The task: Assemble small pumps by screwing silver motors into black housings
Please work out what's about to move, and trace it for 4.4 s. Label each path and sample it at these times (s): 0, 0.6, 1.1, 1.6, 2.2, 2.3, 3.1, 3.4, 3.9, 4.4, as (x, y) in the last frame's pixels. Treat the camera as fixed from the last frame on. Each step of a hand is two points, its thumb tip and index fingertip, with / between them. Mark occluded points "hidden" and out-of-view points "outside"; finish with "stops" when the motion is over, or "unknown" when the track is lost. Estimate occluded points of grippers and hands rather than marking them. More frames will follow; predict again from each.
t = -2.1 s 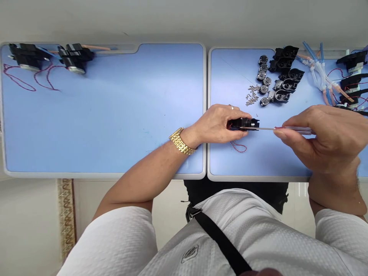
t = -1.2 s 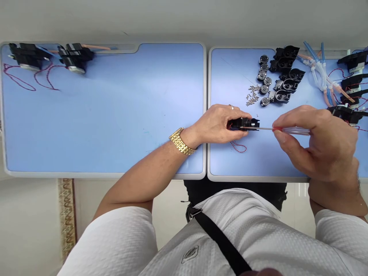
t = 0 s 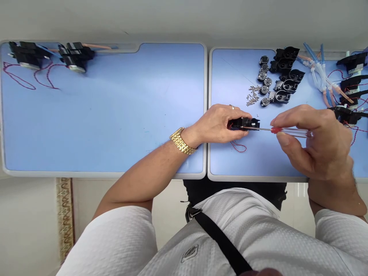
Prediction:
right hand: (275, 133)/(268, 130) (277, 131)/(271, 126) (274, 132)/(276, 127) (272, 129)/(282, 132) (266, 128)/(272, 125) (274, 128)/(277, 124) (278, 127)/(271, 132) (272, 126)/(278, 128) (272, 128)/(277, 132) (276, 126)/(271, 129)

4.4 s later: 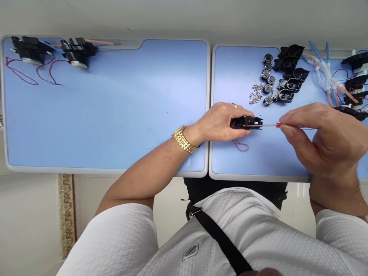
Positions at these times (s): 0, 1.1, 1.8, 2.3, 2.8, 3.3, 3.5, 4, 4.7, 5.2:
black pump housing with red wire: (247, 123) (247, 120) (248, 115) (246, 124) (246, 129) (245, 129) (245, 128) (246, 128) (246, 125) (248, 121)
screwdriver with clear and red handle: (280, 125) (297, 126) (308, 117) (304, 100) (299, 99) (297, 98) (290, 96) (277, 98) (284, 97) (294, 105)
left hand: (246, 130)/(254, 122) (249, 130)/(254, 120) (255, 126)/(253, 120) (244, 134)/(254, 124) (245, 139)/(254, 132) (245, 138)/(254, 130) (249, 139)/(253, 129) (248, 137)/(254, 129) (249, 135)/(254, 126) (248, 130)/(258, 118)
right hand: (279, 125)/(274, 127) (292, 129)/(291, 122) (314, 119)/(301, 114) (302, 103)/(303, 96) (297, 103)/(302, 100) (297, 104)/(296, 99) (294, 101)/(289, 94) (281, 104)/(273, 98) (290, 101)/(283, 97) (296, 109)/(296, 99)

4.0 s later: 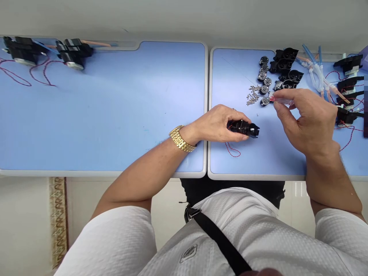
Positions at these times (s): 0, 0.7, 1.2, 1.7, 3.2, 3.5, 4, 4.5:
screwdriver with clear and red handle: (273, 99) (279, 98) (289, 105) (289, 107) (291, 116) (288, 115) stops
left hand: (246, 138)/(251, 130) (246, 135)/(252, 127) (246, 131)/(255, 119) (244, 132)/(257, 119) (245, 132)/(252, 122) stops
right hand: (277, 104)/(270, 99) (285, 101)/(279, 97) (292, 109)/(291, 100) (292, 107)/(291, 100) (296, 114)/(285, 117) (293, 116)/(287, 114) (293, 113)/(284, 116) (292, 115)/(283, 118)

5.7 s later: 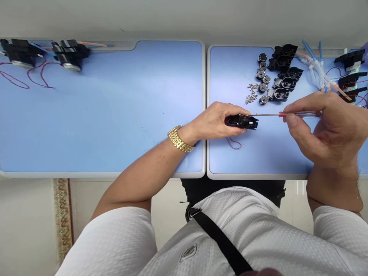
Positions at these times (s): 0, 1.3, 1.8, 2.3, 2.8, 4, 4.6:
right hand: (288, 114)/(279, 120) (280, 114)/(285, 116) (277, 116)/(286, 118) (277, 118)/(281, 121) (278, 120)/(275, 123) (281, 117)/(275, 115) (279, 118)/(274, 119)

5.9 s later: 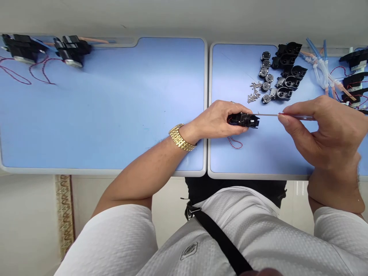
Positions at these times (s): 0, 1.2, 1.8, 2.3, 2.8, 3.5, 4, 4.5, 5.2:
screwdriver with clear and red handle: (281, 115) (279, 115) (281, 114) (280, 117) (280, 115) (281, 115) (299, 109) (294, 100) (278, 108)
left hand: (244, 129)/(254, 121) (244, 129)/(253, 120) (245, 129)/(253, 121) (243, 129)/(253, 121) (244, 130)/(253, 120) (244, 129)/(253, 121) (251, 128)/(251, 119) (244, 131)/(252, 122) (243, 131)/(253, 123)
right hand: (279, 115)/(280, 118) (280, 116)/(278, 117) (284, 114)/(278, 112) (274, 119)/(288, 116) (280, 113)/(282, 116) (278, 114)/(283, 116) (295, 110)/(295, 105) (296, 103)/(290, 100) (281, 112)/(272, 109)

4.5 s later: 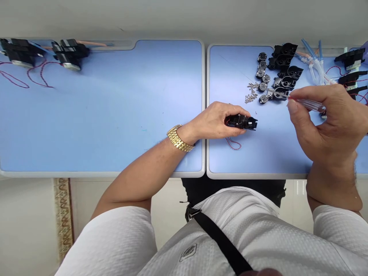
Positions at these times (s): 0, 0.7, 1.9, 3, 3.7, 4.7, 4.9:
black pump housing with red wire: (241, 122) (242, 123) (242, 123) (242, 123) (242, 123) (243, 110) (243, 109)
screwdriver with clear and red handle: (290, 100) (275, 108) (269, 108) (271, 108) (270, 107) (285, 110) (285, 112)
left hand: (242, 131)/(251, 122) (241, 131)/(251, 123) (241, 130)/(251, 124) (242, 130)/(251, 124) (241, 131)/(252, 124) (250, 124)/(250, 108) (251, 122)/(249, 107)
right hand: (292, 103)/(287, 100) (278, 111)/(269, 109) (273, 115)/(261, 110) (273, 111)/(259, 104) (273, 110)/(258, 105) (293, 113)/(282, 108) (293, 113)/(280, 110)

